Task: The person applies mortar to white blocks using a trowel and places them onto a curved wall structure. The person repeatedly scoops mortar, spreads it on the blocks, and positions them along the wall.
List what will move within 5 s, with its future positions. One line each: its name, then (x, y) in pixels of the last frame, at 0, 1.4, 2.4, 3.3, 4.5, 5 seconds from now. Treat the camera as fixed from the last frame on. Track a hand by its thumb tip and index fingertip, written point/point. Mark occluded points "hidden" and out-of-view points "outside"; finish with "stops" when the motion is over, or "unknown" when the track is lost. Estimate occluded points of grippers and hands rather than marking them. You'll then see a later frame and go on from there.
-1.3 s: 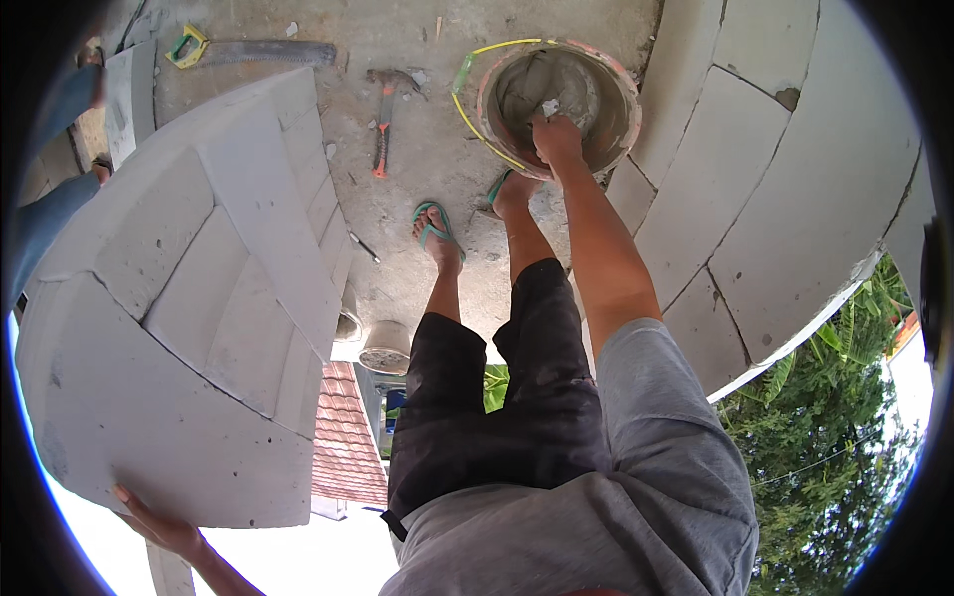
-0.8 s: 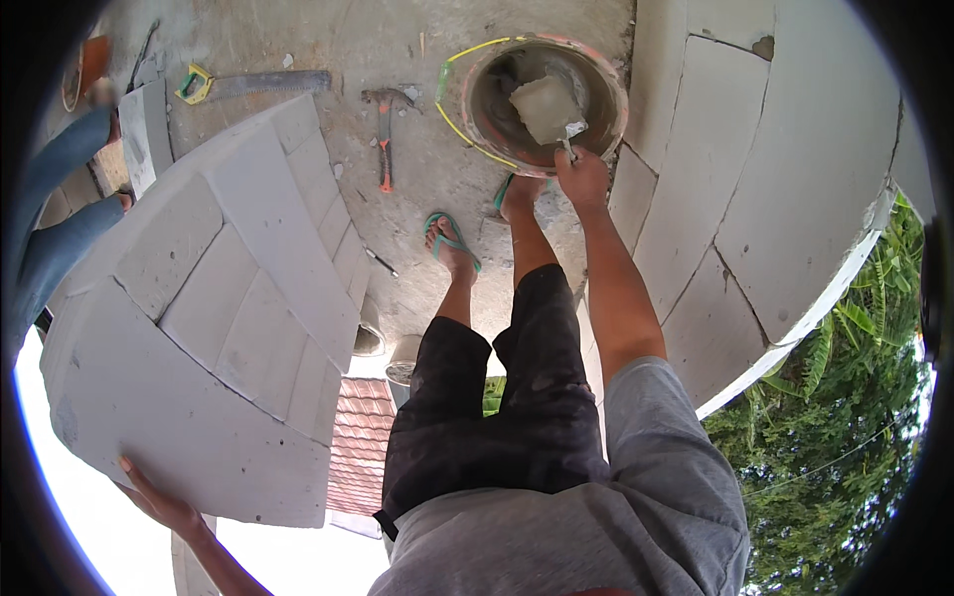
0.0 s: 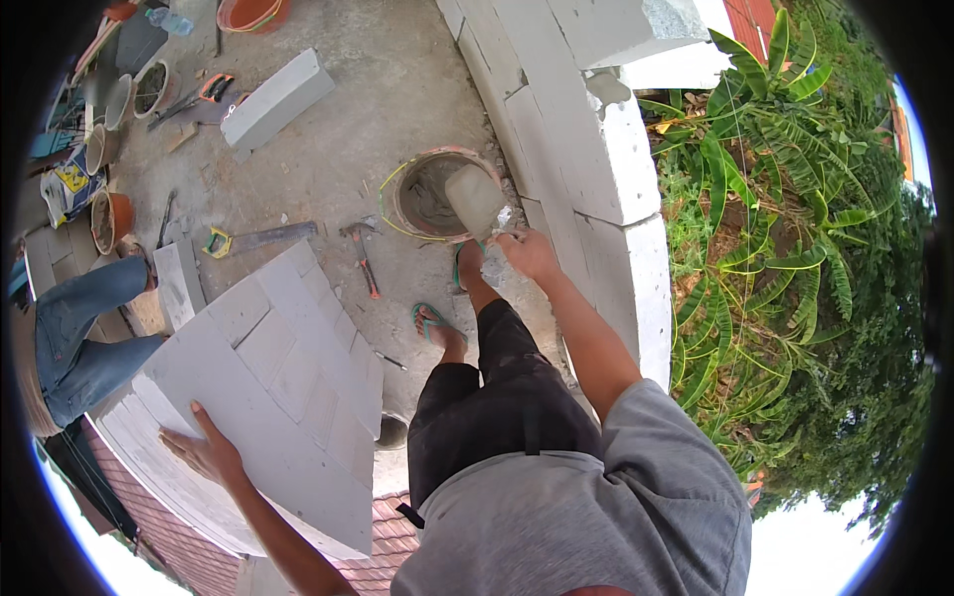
metal trowel with wooden handle: (483, 209) (665, 304) (612, 313) (619, 125) (639, 321) (643, 367)
left hand: (195, 403)/(160, 428) (179, 386)/(146, 420) (179, 385)/(148, 420) (181, 391)/(147, 422) (175, 379)/(143, 416) (168, 373)/(145, 413)
right hand: (498, 238)/(505, 242) (653, 330)/(659, 330) (576, 320)/(595, 325) (589, 157)/(601, 158) (616, 349)/(629, 340) (623, 390)/(630, 384)

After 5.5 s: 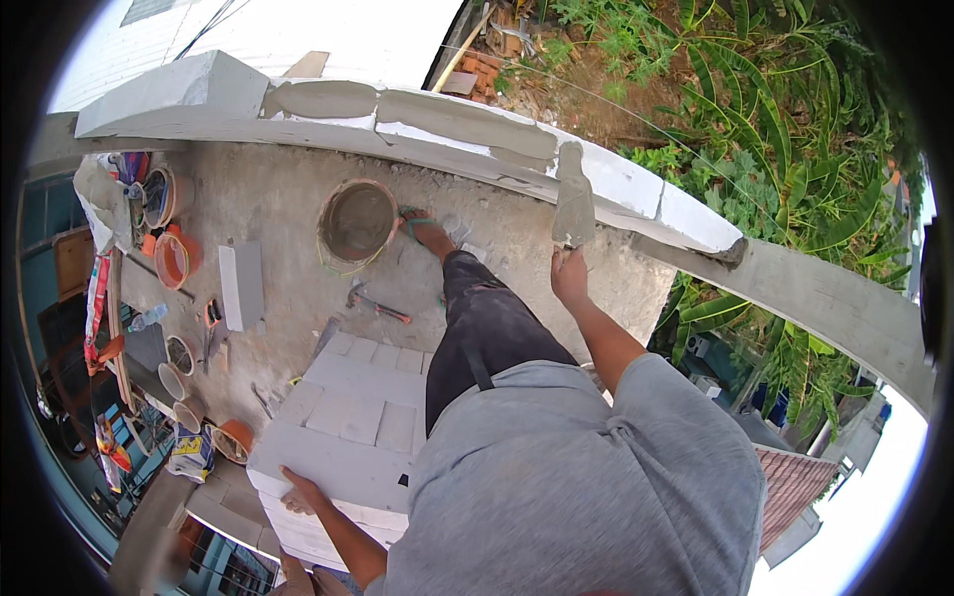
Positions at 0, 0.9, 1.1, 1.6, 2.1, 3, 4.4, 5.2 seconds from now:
metal trowel with wooden handle: (572, 223) (371, 218) (369, 204) (385, 222) (373, 223) (505, 169) (697, 228) (565, 186)
left hand: (280, 464)/(283, 501) (306, 476)/(299, 503) (304, 477)/(303, 502) (312, 489)/(322, 513) (296, 476)/(301, 502) (278, 464)/(282, 494) (419, 439)/(389, 449) (382, 430)/(358, 434)
right hand: (557, 248)/(574, 238) (386, 223)/(391, 213) (378, 203)/(380, 198) (389, 229)/(402, 220) (386, 226)/(393, 213) (537, 196)/(547, 195) (695, 252)/(704, 248) (570, 224)/(577, 209)

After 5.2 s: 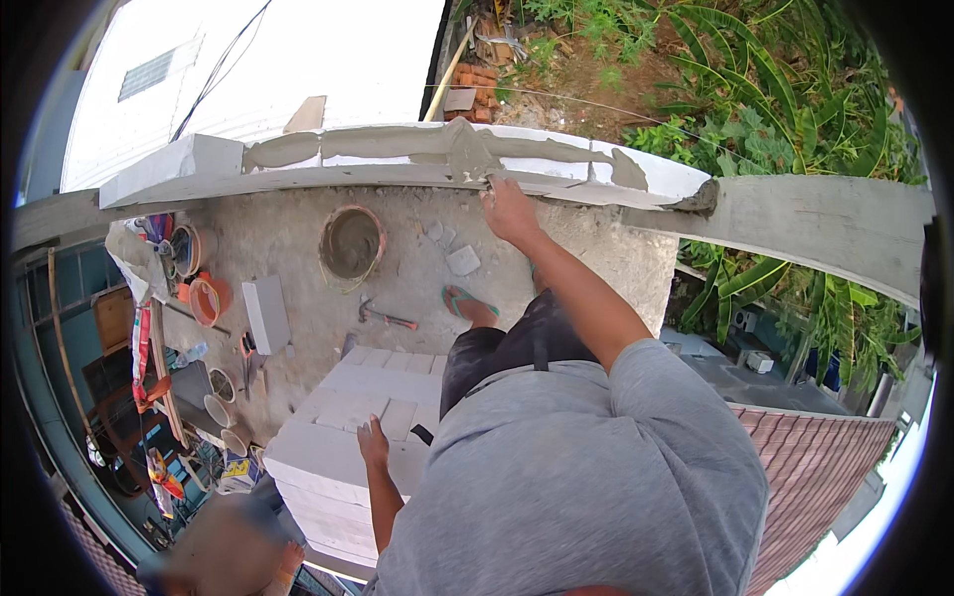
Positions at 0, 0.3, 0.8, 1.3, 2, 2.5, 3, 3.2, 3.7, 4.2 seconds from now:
metal trowel with wooden handle: (474, 164) (525, 144) (619, 168) (667, 187) (621, 237) (570, 214) (510, 184) (488, 180) (463, 196) (648, 173)
left hand: (375, 412)/(362, 421) (375, 416)/(370, 426) (366, 384)/(353, 392) (384, 381)/(364, 389) (412, 391)/(394, 397) (469, 422)/(460, 431) (501, 418)/(499, 425) (491, 422)/(492, 429) (474, 407)/(474, 411) (426, 387)/(435, 396)
right hand: (486, 196)/(495, 181) (533, 180)/(542, 168) (624, 201)/(630, 190) (664, 213)/(670, 210) (615, 266)/(610, 274) (580, 232)/(598, 226) (526, 203)/(537, 196) (499, 195)/(510, 188) (499, 224)/(491, 217) (649, 205)/(656, 189)

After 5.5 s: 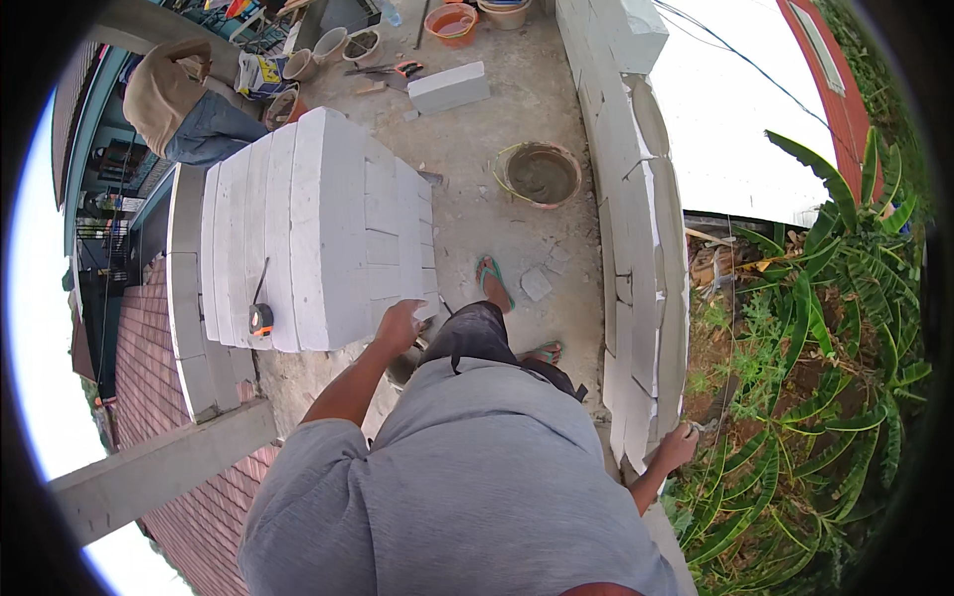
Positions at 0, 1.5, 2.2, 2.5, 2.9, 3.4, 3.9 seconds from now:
metal trowel with wooden handle: (707, 426) (304, 101) (295, 104) (297, 103) (301, 114) (301, 114) (318, 99)
white concrete block: (331, 231) (333, 212) (310, 201) (330, 215) (334, 221) (330, 225) (338, 210)
left hand: (431, 319)/(425, 307) (334, 346)/(342, 333) unknown
right hand: (685, 425)/(685, 426) (305, 118)/(319, 120) (297, 122)/(307, 121) (298, 122)/(315, 117) (303, 131)/(322, 123) (300, 133)/(320, 122) (314, 116)/(331, 110)

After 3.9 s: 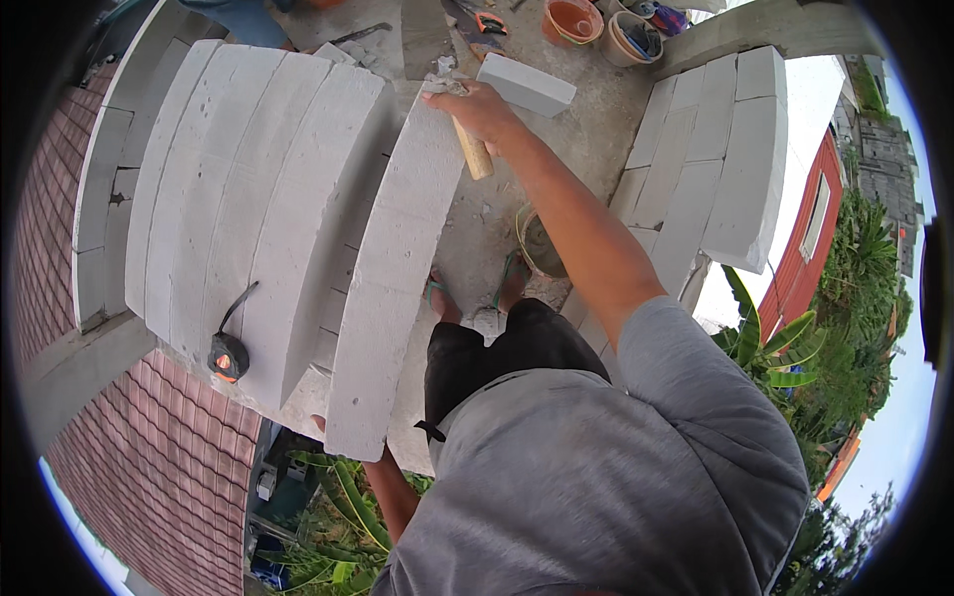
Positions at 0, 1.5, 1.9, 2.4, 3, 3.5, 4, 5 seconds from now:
metal trowel with wooden handle: (438, 67) (480, 176) (566, 223) (556, 237) (551, 231) (601, 244) (583, 221) (603, 217)
white concrete block: (391, 276) (469, 250) (493, 212) (501, 191) (510, 209) (550, 197) (554, 190) (556, 183)
left hand: (315, 417)/(333, 381) (469, 349)/(436, 331) (480, 273)/(438, 246) (480, 252)/(440, 212) (495, 276)/(460, 232) (529, 243)/(504, 201) (539, 233)/(520, 187) (533, 227)/(511, 182)
right hand: (423, 101)/(438, 92) (478, 185)/(484, 189) (565, 233)/(572, 240) (551, 243)/(554, 250) (557, 244)/(558, 253) (610, 266)/(609, 275) (591, 241)/(599, 244) (600, 232)/(606, 227)

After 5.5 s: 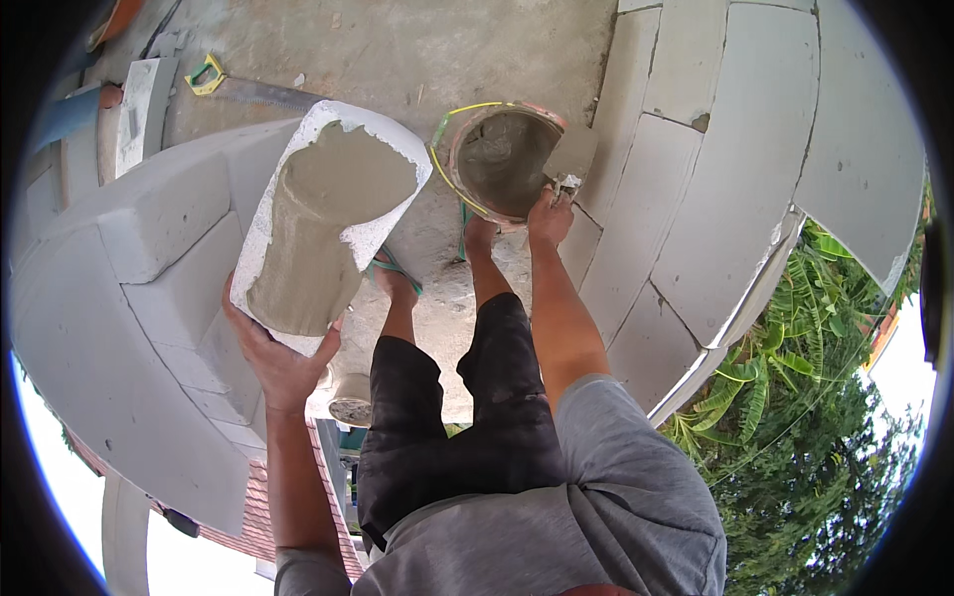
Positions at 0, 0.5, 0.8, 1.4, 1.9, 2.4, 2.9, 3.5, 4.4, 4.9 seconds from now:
white concrete block: (328, 223) (362, 231) (369, 224) (385, 479) hidden hidden (757, 494) (783, 385) (782, 358) (784, 360)
left hand: (329, 321)/(240, 273) (359, 315)/(244, 247) (297, 255)/(260, 214) (330, 531)/(207, 419) unknown
right hand: (547, 187)/(557, 195) (441, 192)/(455, 111) (404, 193)/(376, 111) (451, 554)/(433, 380) outside outside (686, 561)/(752, 535) (726, 480)/(785, 452) (731, 460)/(789, 431) (736, 450)/(789, 423)

